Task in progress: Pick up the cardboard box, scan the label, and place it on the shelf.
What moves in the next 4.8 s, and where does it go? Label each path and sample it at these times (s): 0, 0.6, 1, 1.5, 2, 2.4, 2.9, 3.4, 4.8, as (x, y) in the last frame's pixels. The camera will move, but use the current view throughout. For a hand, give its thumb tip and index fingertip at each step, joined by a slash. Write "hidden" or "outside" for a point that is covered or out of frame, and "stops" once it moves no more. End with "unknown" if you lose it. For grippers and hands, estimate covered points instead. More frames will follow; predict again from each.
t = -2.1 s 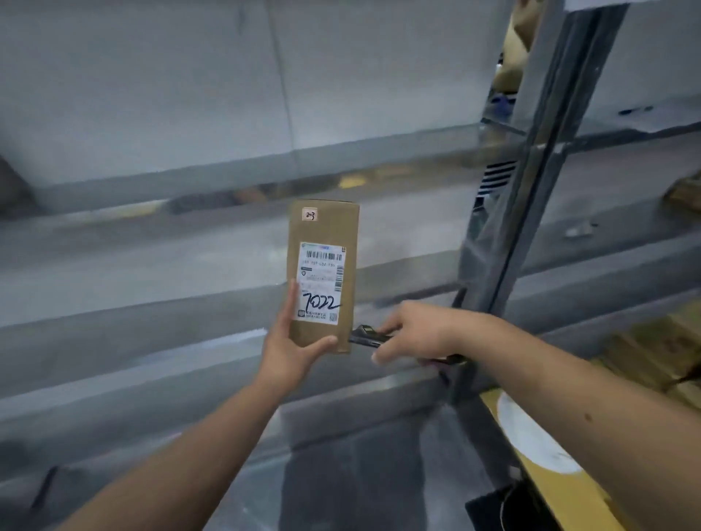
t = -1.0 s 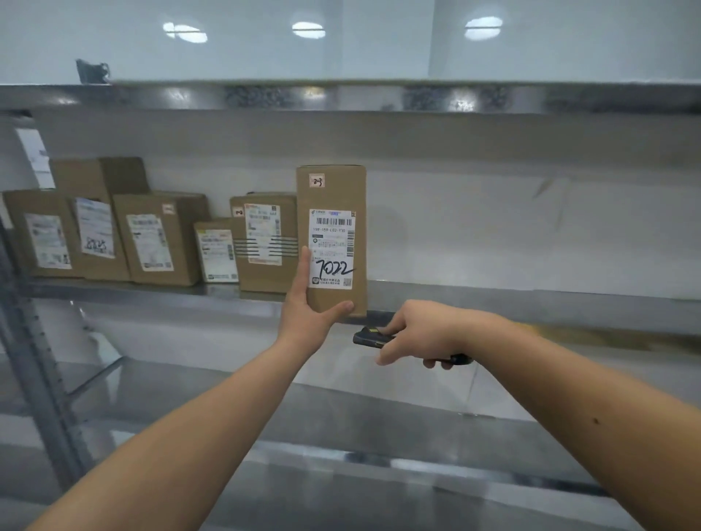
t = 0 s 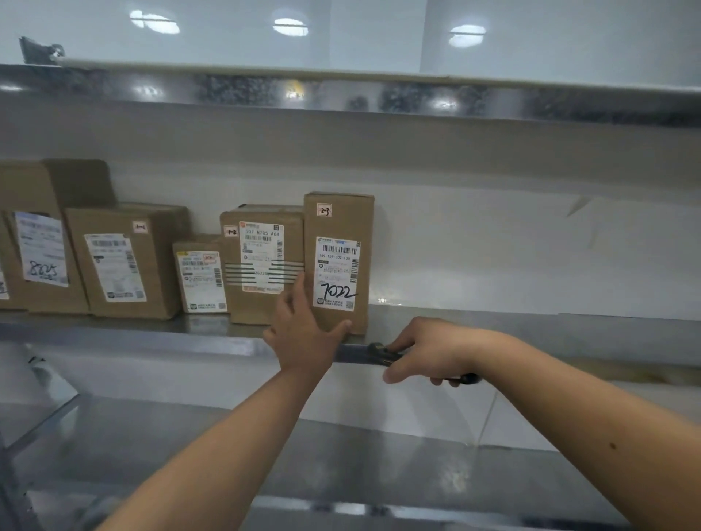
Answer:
black handheld barcode scanner: (403, 359) (411, 381) (512, 504) outside hidden hidden hidden hidden outside
left hand: (351, 322)/(296, 275) (348, 334)/(327, 289) (457, 433)/(466, 398) outside unknown
right hand: (384, 373)/(389, 367) (394, 392)/(402, 381) (496, 515)/(495, 498) outside unknown

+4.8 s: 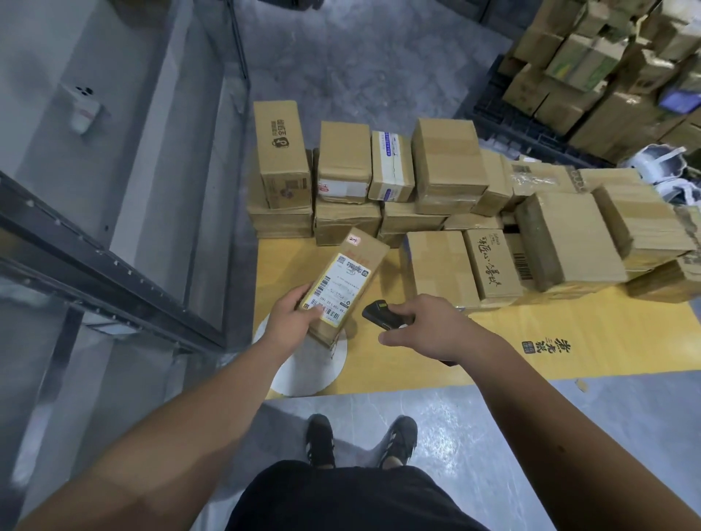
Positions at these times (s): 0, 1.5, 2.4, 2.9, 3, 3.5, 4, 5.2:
black handheld barcode scanner: (394, 321) (409, 333) (409, 363) (415, 383) (415, 386) (420, 381) (385, 389) hidden
narrow cardboard box with yellow-edged label: (344, 285) (346, 304) (344, 309) (343, 318) (344, 319) (342, 313) (282, 330) hidden
left hand: (320, 309)/(320, 284) (335, 277)/(325, 268) (371, 358)/(317, 293) (369, 365)/(319, 301) (367, 365)/(329, 306) (372, 360)/(336, 304) (334, 367)/(277, 326) unknown
right hand: (378, 334)/(385, 307) (391, 348)/(398, 326) (395, 370)/(418, 379) (402, 390)/(421, 397) (401, 395)/(421, 397) (407, 394)/(415, 387) (386, 415)/(387, 399) unknown

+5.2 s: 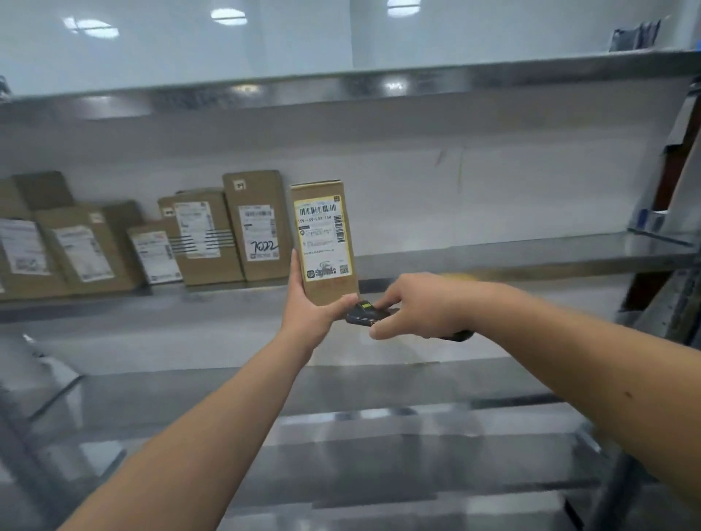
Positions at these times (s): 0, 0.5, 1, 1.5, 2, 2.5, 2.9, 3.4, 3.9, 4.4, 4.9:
black handheld barcode scanner: (383, 319) (359, 276) (345, 275) (352, 285) (465, 379) outside outside outside outside outside outside
narrow cardboard box with yellow-edged label: (324, 243) (308, 221) (303, 228) stops
left hand: (359, 303)/(301, 251) (337, 261)/(295, 229) (326, 265)/(289, 237) (326, 267)/(296, 246) (445, 357)/(446, 337) outside outside outside outside outside outside
right hand: (368, 328)/(378, 326) (351, 284)/(361, 284) (336, 279)/(345, 279) (343, 289)/(354, 288) (442, 383)/(456, 383) outside outside outside outside outside outside

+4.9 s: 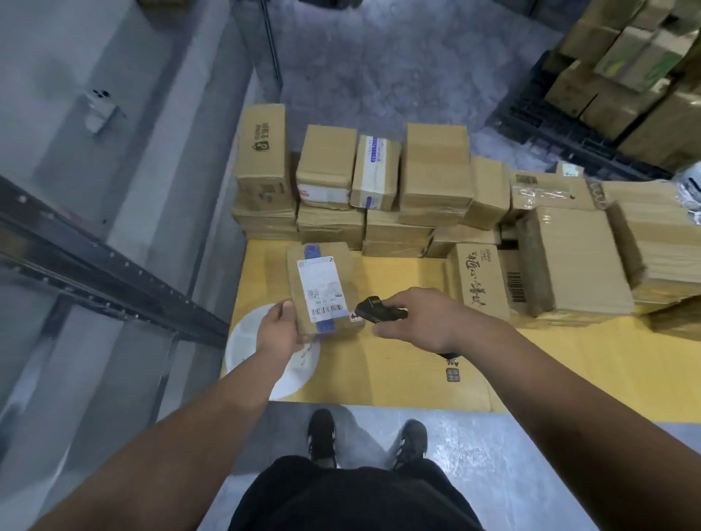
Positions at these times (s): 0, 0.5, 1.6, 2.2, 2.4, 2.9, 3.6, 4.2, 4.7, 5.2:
black handheld barcode scanner: (388, 314) (374, 310) (401, 340) (397, 352) (393, 360) (321, 324) hidden hidden hidden hidden
cardboard box with blue tape: (323, 289) (349, 296) (358, 308) (358, 313) (359, 314) (277, 299) hidden hidden hidden hidden
left hand: (288, 302)/(296, 302) (321, 336)/(326, 282) (361, 333)/(346, 289) (358, 347)/(332, 290) (357, 347)/(334, 289) (296, 338)/(244, 290) unknown
right hand: (371, 326)/(379, 318) (357, 319)/(370, 309) (381, 345)/(393, 341) (380, 355)/(410, 366) (376, 366)/(405, 373) (307, 338)/(328, 335) unknown

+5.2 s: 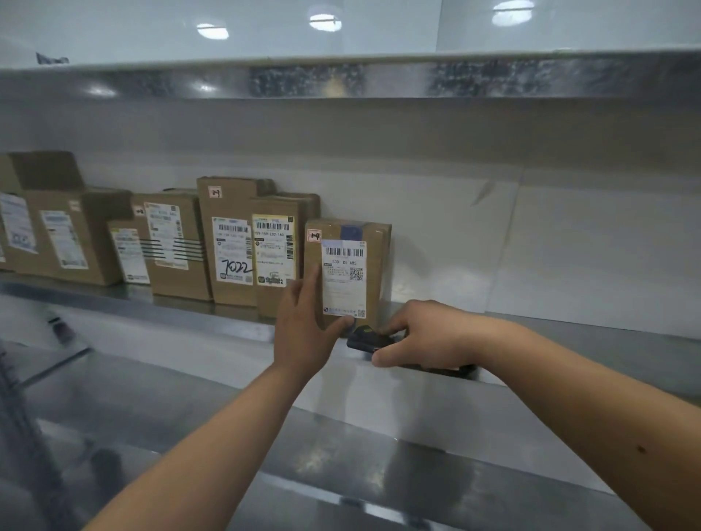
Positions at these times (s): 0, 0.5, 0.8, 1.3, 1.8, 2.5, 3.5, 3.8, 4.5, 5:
black handheld barcode scanner: (386, 346) (379, 343) (396, 374) outside hidden hidden hidden hidden hidden hidden
cardboard box with blue tape: (347, 276) (343, 271) (340, 271) (365, 298) hidden hidden hidden hidden hidden hidden
left hand: (350, 320)/(313, 262) (350, 312)/(311, 267) (353, 330)/(331, 295) outside unknown
right hand: (370, 354)/(381, 351) (365, 347)/(381, 348) (380, 380)/(400, 387) outside unknown

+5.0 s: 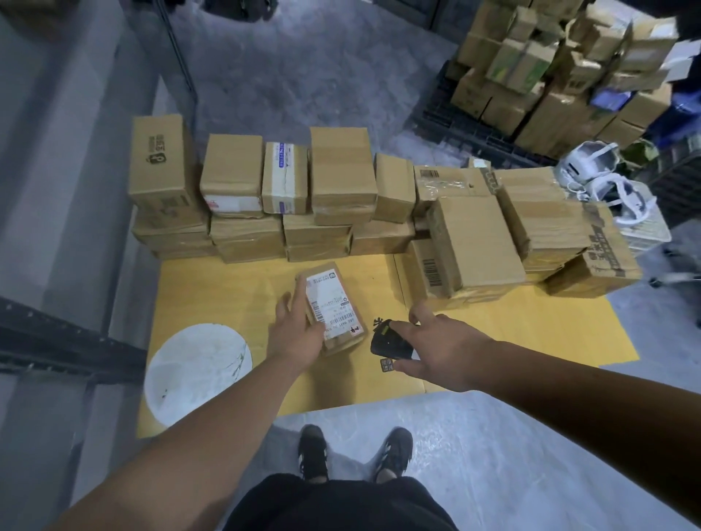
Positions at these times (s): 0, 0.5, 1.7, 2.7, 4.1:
black handheld barcode scanner: (400, 342) (402, 343) (404, 368) (225, 406) hidden
small cardboard box with black calligraphy: (332, 308) (343, 312) (338, 307) (45, 407) hidden
left hand: (320, 325)/(302, 272) (320, 310)/(342, 270) (359, 348)/(335, 302) (151, 425)/outside unknown
right hand: (396, 362)/(395, 327) (393, 365)/(400, 334) (397, 375)/(411, 381) (225, 438)/(250, 399) unknown

